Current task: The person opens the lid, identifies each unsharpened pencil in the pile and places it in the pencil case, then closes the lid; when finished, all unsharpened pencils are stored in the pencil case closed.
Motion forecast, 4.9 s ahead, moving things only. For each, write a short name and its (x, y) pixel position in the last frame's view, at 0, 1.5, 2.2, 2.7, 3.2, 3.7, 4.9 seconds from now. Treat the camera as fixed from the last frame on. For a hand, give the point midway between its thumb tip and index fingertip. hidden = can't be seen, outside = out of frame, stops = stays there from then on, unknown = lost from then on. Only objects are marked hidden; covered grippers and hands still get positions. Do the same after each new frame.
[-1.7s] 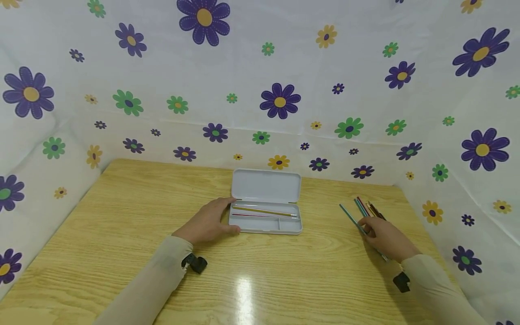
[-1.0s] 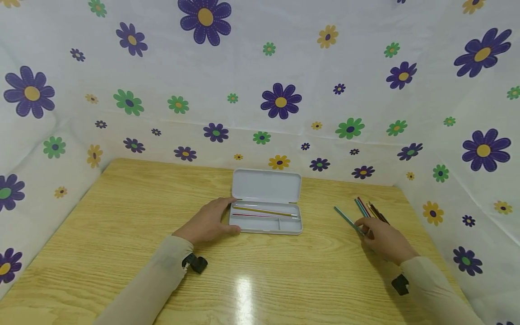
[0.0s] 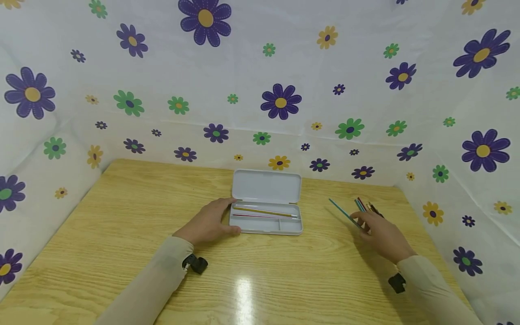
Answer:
teal unsharpened pencil: (351, 219) (307, 205) (279, 209) (269, 211) (265, 210) stops
right hand: (353, 222) (311, 208) (284, 210) (273, 211) (268, 209) (266, 210) (290, 209)

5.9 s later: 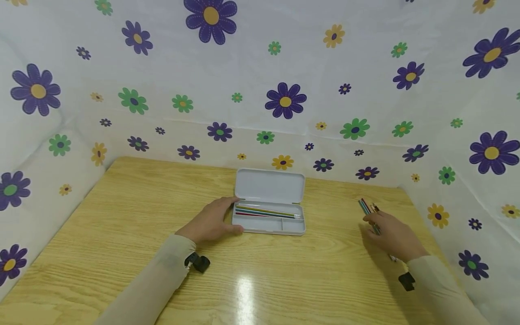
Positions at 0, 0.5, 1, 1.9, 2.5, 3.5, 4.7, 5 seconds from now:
teal unsharpened pencil: (375, 228) (375, 229) (374, 229) (355, 226) (354, 226) (345, 215) (311, 210) (297, 209)
right hand: (360, 225) (370, 232) (367, 231) (357, 230) (355, 229) (350, 218) (318, 212) (306, 212)

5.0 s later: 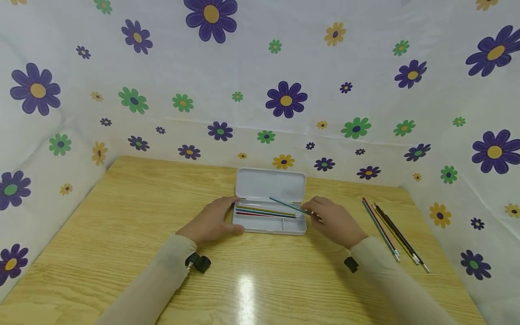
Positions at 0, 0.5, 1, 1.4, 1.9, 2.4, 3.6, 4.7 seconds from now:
teal unsharpened pencil: (298, 209) (276, 206) (269, 205) stops
right hand: (306, 212) (286, 209) (276, 206) (274, 206) (272, 208) (279, 211) (353, 217) (368, 225)

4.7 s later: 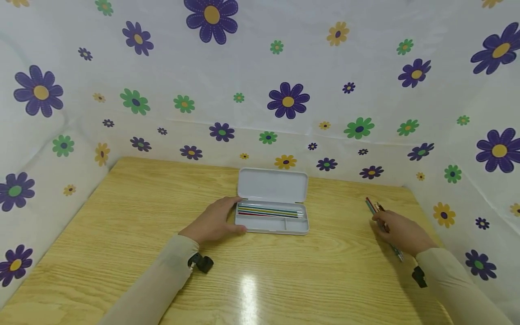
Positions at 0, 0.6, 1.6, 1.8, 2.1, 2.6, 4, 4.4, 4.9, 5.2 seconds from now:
teal unsharpened pencil: (383, 229) (380, 230) (372, 232) (368, 229) (364, 227) (354, 215) (304, 208) (286, 210) (277, 211) (273, 212)
right hand: (371, 225) (371, 225) (366, 229) (364, 229) (361, 226) (353, 215) (309, 210) (291, 212) (281, 211) (277, 212)

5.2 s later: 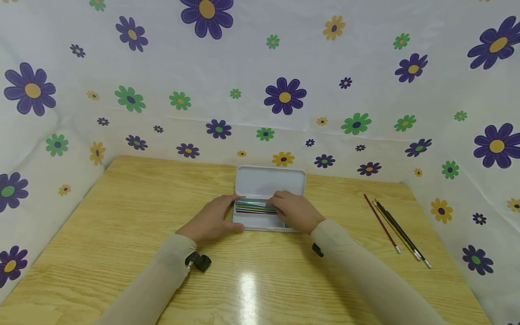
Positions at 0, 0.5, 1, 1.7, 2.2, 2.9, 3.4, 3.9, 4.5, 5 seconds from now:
right hand: (272, 207) (272, 209) (275, 207) (329, 208) (374, 220) (380, 229) (379, 228) (379, 226) stops

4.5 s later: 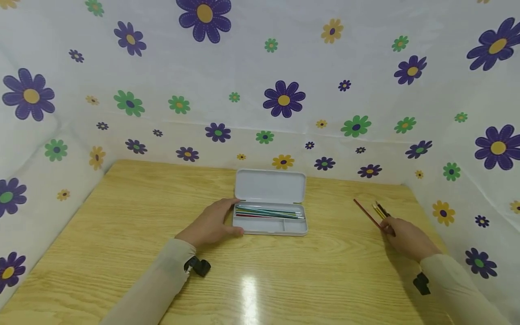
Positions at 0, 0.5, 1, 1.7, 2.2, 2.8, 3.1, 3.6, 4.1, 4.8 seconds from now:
red unsharpened pencil: (377, 224) (374, 223) (338, 204) (279, 206) (275, 209) (267, 207) stops
right hand: (380, 230) (376, 231) (345, 211) (292, 209) (287, 210) (280, 209) (280, 209) (279, 209) (285, 208) (298, 207)

